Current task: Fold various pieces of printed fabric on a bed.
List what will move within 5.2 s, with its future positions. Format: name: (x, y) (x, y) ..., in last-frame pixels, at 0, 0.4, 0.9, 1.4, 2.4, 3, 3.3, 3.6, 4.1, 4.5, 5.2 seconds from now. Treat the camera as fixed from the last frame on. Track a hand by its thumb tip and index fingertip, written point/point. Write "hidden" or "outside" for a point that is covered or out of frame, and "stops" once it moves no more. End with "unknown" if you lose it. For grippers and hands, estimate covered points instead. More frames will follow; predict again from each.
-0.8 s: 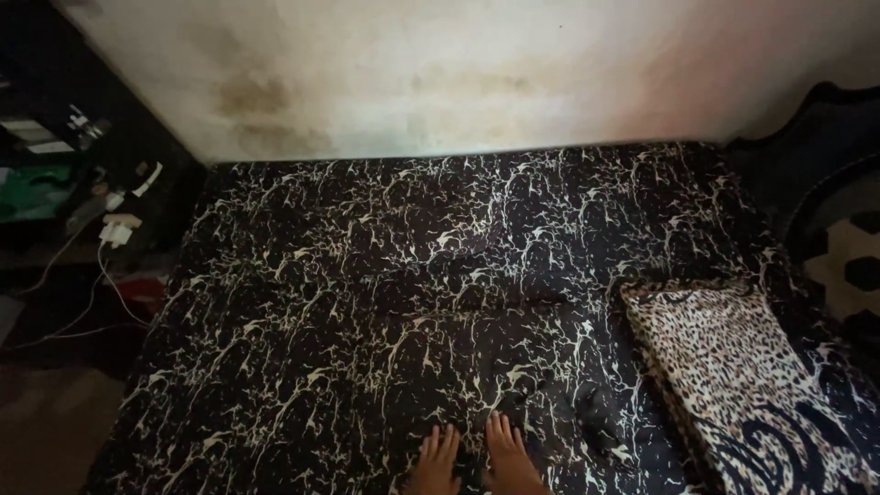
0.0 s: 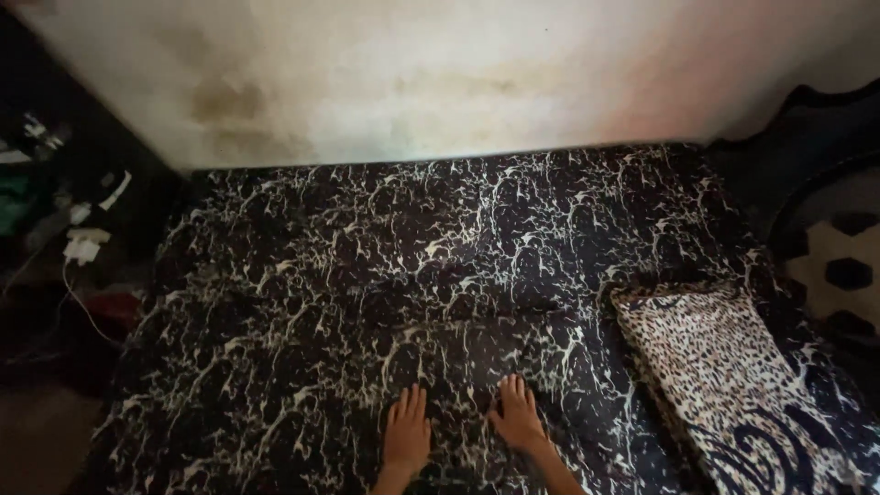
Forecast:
black marble-print folded fabric: (474, 401) (474, 412) (465, 433) (460, 418) (470, 418) (477, 427) (472, 427) (481, 416) (477, 404) (492, 409) (505, 396)
left hand: (429, 418)/(424, 390) (407, 397)/(404, 382) (390, 405)/(372, 385) (410, 420)/(399, 396) (429, 443)/(413, 414) (412, 489)/(393, 456) outside/(390, 462) outside/(393, 482) outside/(440, 472) (484, 481)/(478, 436) (531, 476)/(528, 440)
right hand: (490, 408)/(505, 377) (517, 388)/(526, 373) (517, 381)/(537, 366) (460, 408)/(473, 378) (419, 433)/(438, 398) outside/(419, 465) outside/(428, 467) outside/(463, 461) (483, 482)/(480, 447) (487, 481)/(492, 439) (520, 474)/(523, 439)

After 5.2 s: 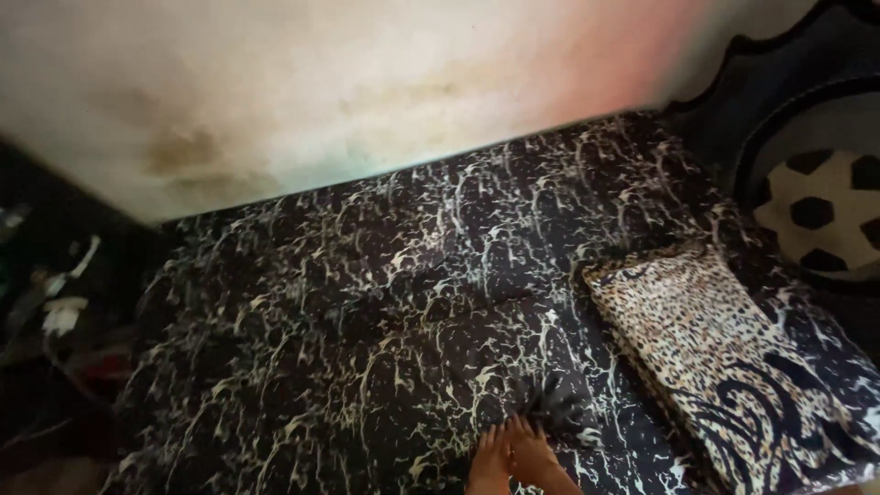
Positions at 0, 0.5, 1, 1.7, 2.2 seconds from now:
black marble-print folded fabric: (484, 388) (483, 401) (480, 398) (464, 403) (470, 418)
left hand: (520, 460)/(513, 426) (540, 478)/(542, 445) (526, 474)/(525, 442) (497, 430)/(490, 397) (509, 439)/(497, 398)
right hand: (508, 460)/(508, 425) (559, 468)/(561, 431) (541, 453)/(550, 436) (514, 418)/(517, 399) (513, 431)/(511, 384)

